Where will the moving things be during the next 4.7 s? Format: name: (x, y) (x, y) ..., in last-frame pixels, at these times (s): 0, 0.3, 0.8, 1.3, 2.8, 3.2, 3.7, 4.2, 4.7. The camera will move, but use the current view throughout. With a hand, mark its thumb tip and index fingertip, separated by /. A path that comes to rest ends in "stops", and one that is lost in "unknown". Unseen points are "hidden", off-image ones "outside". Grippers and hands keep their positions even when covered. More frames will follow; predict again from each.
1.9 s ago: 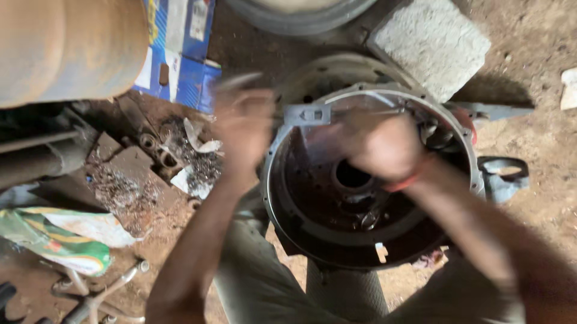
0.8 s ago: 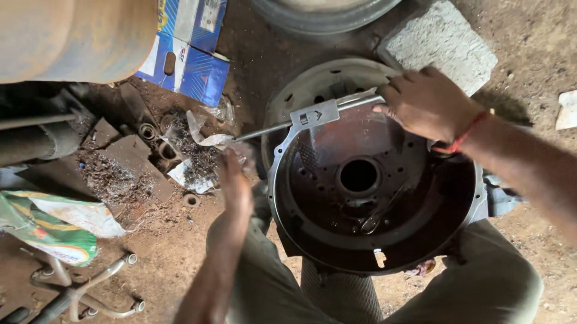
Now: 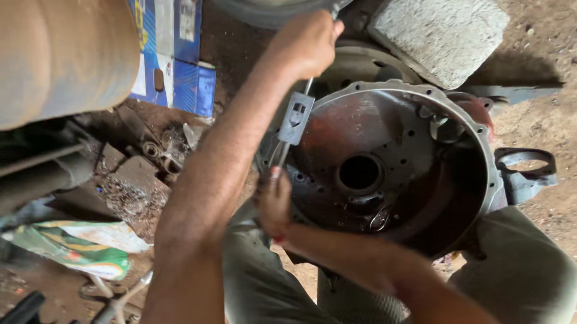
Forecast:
metal tap wrench with tap: (296, 118) (290, 111) (281, 114) (287, 111) (277, 108) (296, 124) (252, 131) (260, 110) (304, 78)
left hand: (330, 25)/(315, 40) (259, 93)/(264, 89) (272, 146)/(263, 143) (270, 137)/(257, 140) (239, 135)/(244, 98) (270, 80)/(271, 70) (316, 222)/(328, 219) (181, 131)/(177, 126) (188, 128)/(187, 122)
right hand: (276, 168)/(269, 176) (295, 148)/(303, 142) (315, 65)/(317, 57) (331, 72)/(337, 67) (276, 190)/(285, 185) (312, 196)/(313, 195) (193, 89)/(210, 74) (286, 171)/(280, 164) (340, 141)/(345, 123)

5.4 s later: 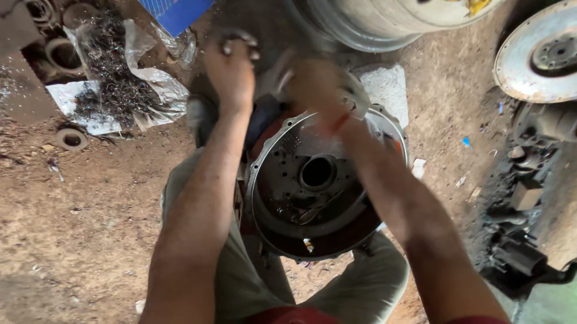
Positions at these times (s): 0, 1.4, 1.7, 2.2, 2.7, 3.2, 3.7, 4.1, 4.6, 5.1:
metal tap wrench with tap: (352, 104) (357, 109) (355, 99) (350, 99) (357, 109) (356, 105) (347, 112) (355, 105) (310, 99) (325, 90)
left hand: (239, 42)/(244, 37) (259, 39)/(280, 59) (268, 48)/(287, 73) (258, 45)/(278, 67) (256, 45)/(276, 65) (260, 45)/(277, 63) (264, 40)/(280, 57) (267, 42)/(282, 59) (299, 64)/(301, 78) (333, 98)/(333, 71)
right hand: (304, 103)/(302, 93) (337, 152)/(344, 156) (368, 80)/(359, 58) (354, 115)/(338, 94) (370, 136)/(356, 120) (380, 119)/(380, 101) (367, 133)/(343, 111) (362, 126)/(365, 111) (316, 122)/(328, 116) (329, 122)/(339, 116)

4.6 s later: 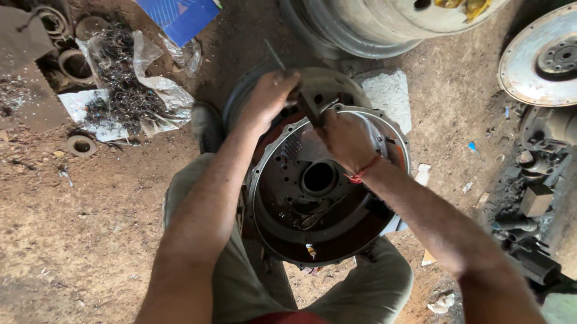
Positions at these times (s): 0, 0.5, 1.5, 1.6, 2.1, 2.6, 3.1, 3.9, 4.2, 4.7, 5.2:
metal tap wrench with tap: (308, 106) (320, 97) (326, 105) (325, 108) (328, 124) (512, 316) outside outside outside outside outside
thin metal pick with loop handle: (317, 214) (317, 214) (317, 214) (323, 215) (397, 286) outside outside outside outside outside outside
left hand: (295, 73)/(298, 86) (328, 105)/(328, 78) (338, 119)/(337, 95) (337, 121)/(337, 96) (336, 137)/(338, 111) outside/(538, 308) outside outside outside outside outside
right hand: (315, 128)/(327, 122) (326, 128)/(335, 122) (339, 202)/(342, 204) (332, 204)/(337, 208) (353, 199)/(356, 200) outside outside outside outside (360, 305)/(355, 301) outside

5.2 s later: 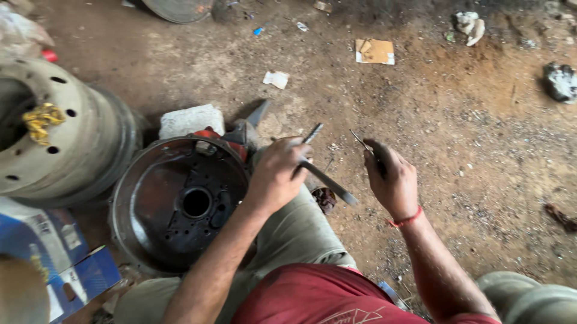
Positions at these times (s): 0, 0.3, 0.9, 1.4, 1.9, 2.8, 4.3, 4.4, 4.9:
metal tap wrench with tap: (295, 160) (313, 170) (312, 177) (311, 179) (303, 151) (215, 193) (212, 247) (202, 243) (194, 206)
thin metal pick with loop handle: (379, 159) (375, 178) (368, 182) (385, 165) (441, 135) (375, 140) (301, 214) (292, 213) (253, 203)
left hand: (306, 165)/(305, 149) (316, 171)/(329, 166) (314, 177)/(328, 171) (315, 179)/(323, 168) (320, 163)/(316, 153) (223, 192)/(214, 181) (226, 255)/(228, 239) (214, 250)/(217, 233) (197, 207)/(202, 190)
right hand: (366, 152)/(364, 141) (361, 174)/(355, 159) (354, 173)/(348, 161) (380, 161)/(378, 154) (424, 152)/(411, 145) (366, 149)/(365, 147) (301, 227)/(291, 219) (301, 231)/(293, 199) (275, 225)/(253, 201)

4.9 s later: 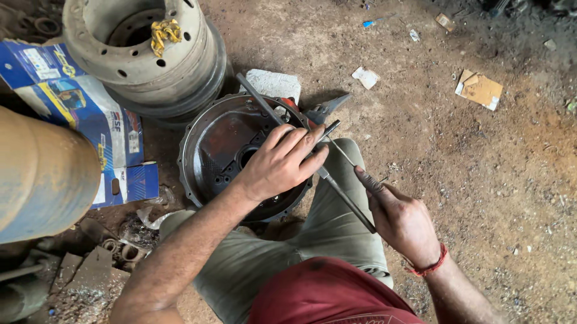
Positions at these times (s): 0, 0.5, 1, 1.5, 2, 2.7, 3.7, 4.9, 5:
metal tap wrench with tap: (309, 157) (319, 150) (339, 150) (353, 169) (339, 152) (358, 156) (334, 138) (347, 142) (347, 143)
thin metal pick with loop handle: (359, 171) (464, 123) (424, 176) (439, 178) (407, 167) (438, 122) (401, 165) (407, 163) (408, 163)
left hand: (311, 159)/(320, 146) (328, 156)/(333, 143) (340, 164)/(350, 153) (367, 176)/(362, 157) (335, 131)/(349, 138) (352, 145)/(367, 155) (352, 122)/(348, 132) (363, 127)/(357, 134) (364, 126)/(356, 135)
right hand: (370, 197)/(359, 169) (449, 142)/(455, 116) (460, 193)/(425, 169) (438, 201)/(440, 172) (422, 198)/(412, 168) (463, 140)/(437, 115) (410, 193)/(403, 164) (413, 190)/(409, 164) (413, 189)/(408, 161)

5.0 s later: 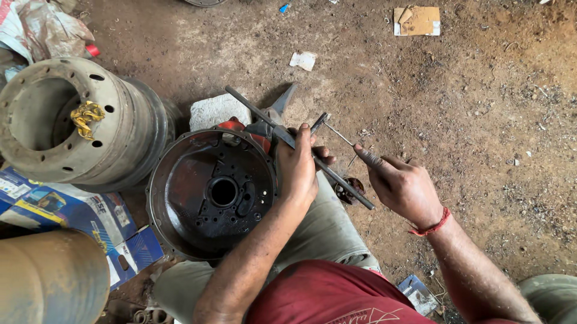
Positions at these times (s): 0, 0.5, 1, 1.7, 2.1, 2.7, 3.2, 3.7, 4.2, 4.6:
metal tap wrench with tap: (296, 146) (293, 143) (293, 142) (297, 147) (300, 149) (320, 149) (226, 164) (181, 241) (213, 250) (189, 279)
thin metal pick with loop handle: (358, 148) (383, 125) (349, 156) (375, 142) (376, 136) (383, 153) (415, 115) (450, 127) (390, 159) (323, 113)
left hand: (306, 125)/(303, 135) (309, 129)/(299, 131) (308, 127)/(308, 134) (312, 133)/(302, 136) (314, 137)/(297, 132) (332, 141)/(314, 125) (244, 156)/(241, 161) (194, 227)/(190, 227) (215, 230)/(217, 235) (193, 262)/(195, 266)
right hand: (371, 171)/(357, 147) (384, 149)/(380, 123) (358, 179)/(349, 152) (378, 162)/(375, 154) (379, 160)/(373, 133) (379, 152)/(375, 141) (414, 136)/(409, 127) (422, 140)/(420, 135) (385, 162)/(381, 161) (326, 129)/(321, 130)

